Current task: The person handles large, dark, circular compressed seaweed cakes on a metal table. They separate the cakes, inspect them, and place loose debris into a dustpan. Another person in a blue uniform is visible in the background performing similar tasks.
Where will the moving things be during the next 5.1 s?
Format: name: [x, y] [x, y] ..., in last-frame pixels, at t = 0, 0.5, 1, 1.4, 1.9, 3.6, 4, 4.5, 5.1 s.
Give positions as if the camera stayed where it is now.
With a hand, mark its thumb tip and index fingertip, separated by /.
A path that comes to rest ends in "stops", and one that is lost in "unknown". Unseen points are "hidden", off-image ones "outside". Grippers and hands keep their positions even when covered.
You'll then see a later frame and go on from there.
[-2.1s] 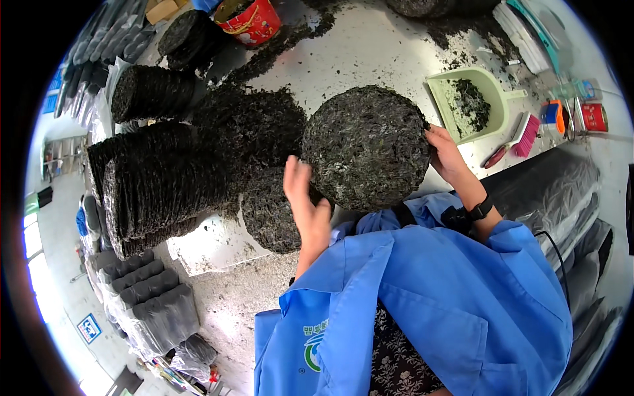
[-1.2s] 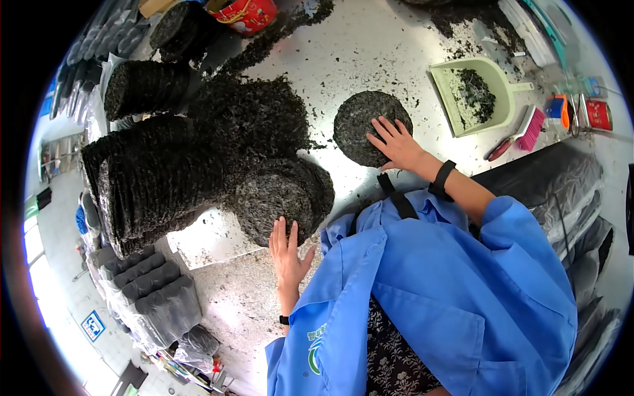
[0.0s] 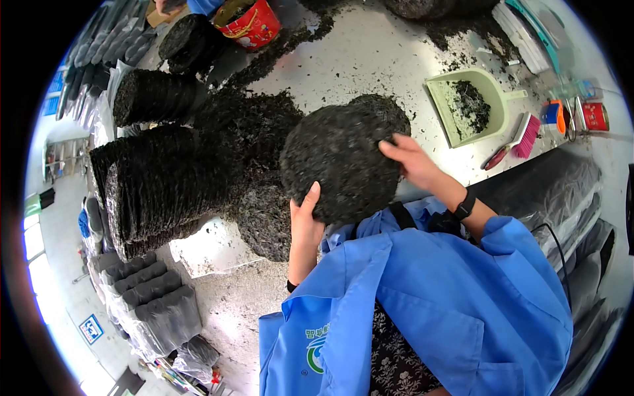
round dark seaweed cake: [340, 163] [266, 215] [270, 225] [270, 225] [270, 225] [270, 225] [270, 225] [270, 225] hidden
round dark seaweed cake: [384, 112] [384, 112] [382, 86] [387, 118] [337, 150] [300, 158] [291, 140] hidden hidden
round dark seaweed cake: hidden hidden [382, 126] [382, 126] [382, 126] [399, 104] [385, 114] [349, 159] [265, 227]
left hand: [309, 188]/[308, 172] [283, 251]/[274, 232] [288, 235]/[278, 223] [321, 177]/[302, 156] [332, 182]/[323, 149] [273, 209]/[273, 178] [317, 203]/[305, 176] [314, 183]/[292, 163] [302, 257]/[282, 235]
right hand: [386, 136]/[373, 136] [379, 170]/[369, 136] [405, 119]/[404, 106] [430, 111]/[417, 107] [359, 214]/[350, 155] [450, 112]/[438, 101] [433, 123]/[420, 114] [401, 149]/[388, 136] [380, 169]/[373, 140]

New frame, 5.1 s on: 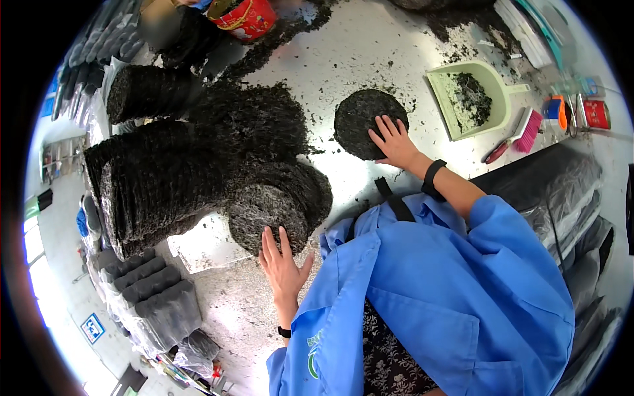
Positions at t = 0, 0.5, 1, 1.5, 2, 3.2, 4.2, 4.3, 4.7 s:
round dark seaweed cake: [371, 124] [385, 90] [341, 129] [341, 136] [339, 132] [349, 140] [352, 142] [354, 142] [343, 139]
left hand: [300, 251]/[279, 229] [303, 207]/[292, 190] [276, 172]/[302, 144] [325, 172]/[324, 155] [324, 170]/[327, 152] [322, 173]/[321, 154] [342, 174]/[337, 154] [336, 174]/[332, 153] [331, 175]/[322, 147]
right hand: [380, 161]/[372, 132] [435, 93]/[422, 93] [403, 162]/[394, 143] [346, 170]/[346, 161] [356, 160]/[356, 157] [473, 89]/[470, 80] [364, 150]/[363, 145] [386, 130]/[384, 126] [464, 102]/[469, 89]

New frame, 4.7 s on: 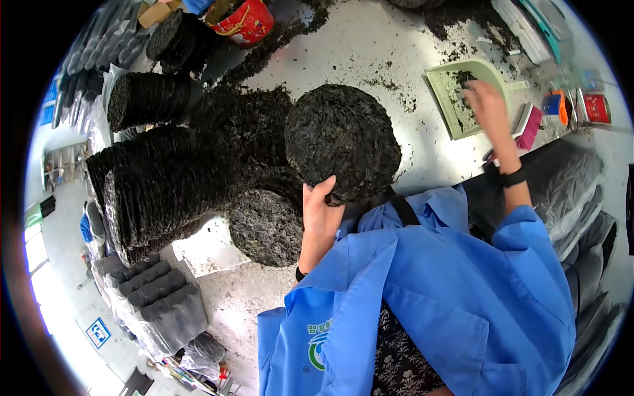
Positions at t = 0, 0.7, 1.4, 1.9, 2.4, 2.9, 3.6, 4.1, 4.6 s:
round dark seaweed cake: [342, 143] [311, 142] [304, 143] hidden hidden hidden hidden hidden hidden
round dark seaweed cake: hidden [386, 91] [417, 94] [359, 136] [228, 220] [222, 248] [240, 257] stops
left hand: [331, 179]/[322, 152] [290, 181]/[292, 165] [275, 191]/[284, 174] [366, 196]/[383, 171] [246, 257]/[231, 248] [274, 267]/[256, 258] [328, 223]/[332, 207] [417, 149]/[418, 135] [507, 55]/[509, 55]
right hand: [463, 100]/[467, 87] [422, 113]/[416, 103] [465, 104]/[454, 94] [407, 130]/[393, 127] [376, 158]/[360, 158] [401, 181]/[393, 183] [471, 307]/[475, 306] [479, 159]/[489, 166] [524, 98]/[519, 101]

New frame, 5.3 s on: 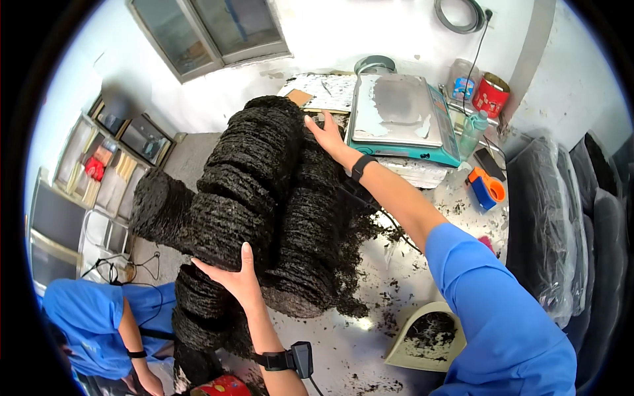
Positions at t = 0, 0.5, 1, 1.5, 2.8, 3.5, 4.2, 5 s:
tall stack of seaweed cakes: [248, 180] [244, 190] [262, 369] outside outside stops
left hand: [243, 245]/[194, 258] [244, 255]/[207, 264] [248, 359]/[236, 347] outside outside outside outside outside
right hand: [306, 118]/[325, 108] [274, 113]/[267, 125] outside outside outside outside outside outside

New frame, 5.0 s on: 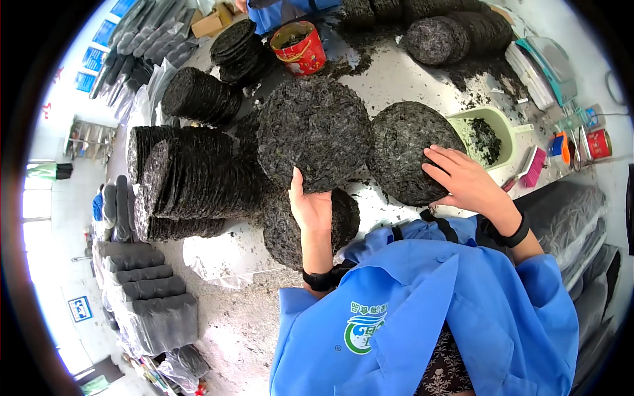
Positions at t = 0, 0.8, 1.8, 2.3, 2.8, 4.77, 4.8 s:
round dark seaweed cake: [416, 152] [421, 138] [266, 218] [311, 219] [307, 225] hidden hidden
round dark seaweed cake: hidden hidden [409, 150] [411, 153] [456, 108] [413, 151] [414, 150]
left hand: [290, 172]/[298, 156] [361, 167]/[376, 154] [283, 248]/[269, 230] [331, 224]/[325, 206] [382, 171]/[371, 144] [384, 170]/[360, 149] [383, 169]/[361, 149]
right hand: [438, 203]/[427, 166] [475, 142]/[461, 134] [440, 184]/[437, 149] [438, 192]/[429, 163] [499, 132]/[485, 121] [441, 188]/[442, 166] [441, 191]/[441, 166]

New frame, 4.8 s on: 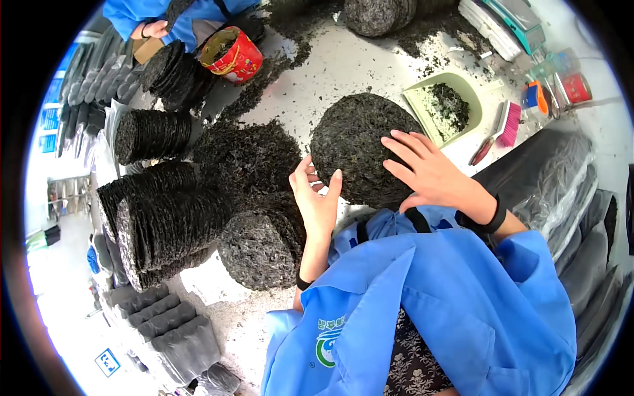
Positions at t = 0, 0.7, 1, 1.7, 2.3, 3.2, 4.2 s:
round dark seaweed cake: [365, 148] [447, 75] [454, 90] [393, 130] hidden hidden hidden
round dark seaweed cake: hidden [368, 151] [364, 152] [310, 129] [241, 144] [259, 255] hidden
round dark seaweed cake: hidden hidden hidden hidden [377, 151] [348, 167] [258, 256]
left hand: [337, 174]/[308, 158] [330, 178]/[302, 149] [323, 185]/[305, 157] [310, 211]/[311, 205] [255, 216]/[237, 206] [306, 191]/[273, 180] [267, 232]/[243, 216]
right hand: [404, 186]/[399, 161] [496, 101]/[494, 90] [500, 116]/[503, 98] [448, 132]/[449, 112] [427, 145]/[427, 126] [416, 144]/[399, 134] [449, 130]/[447, 109]

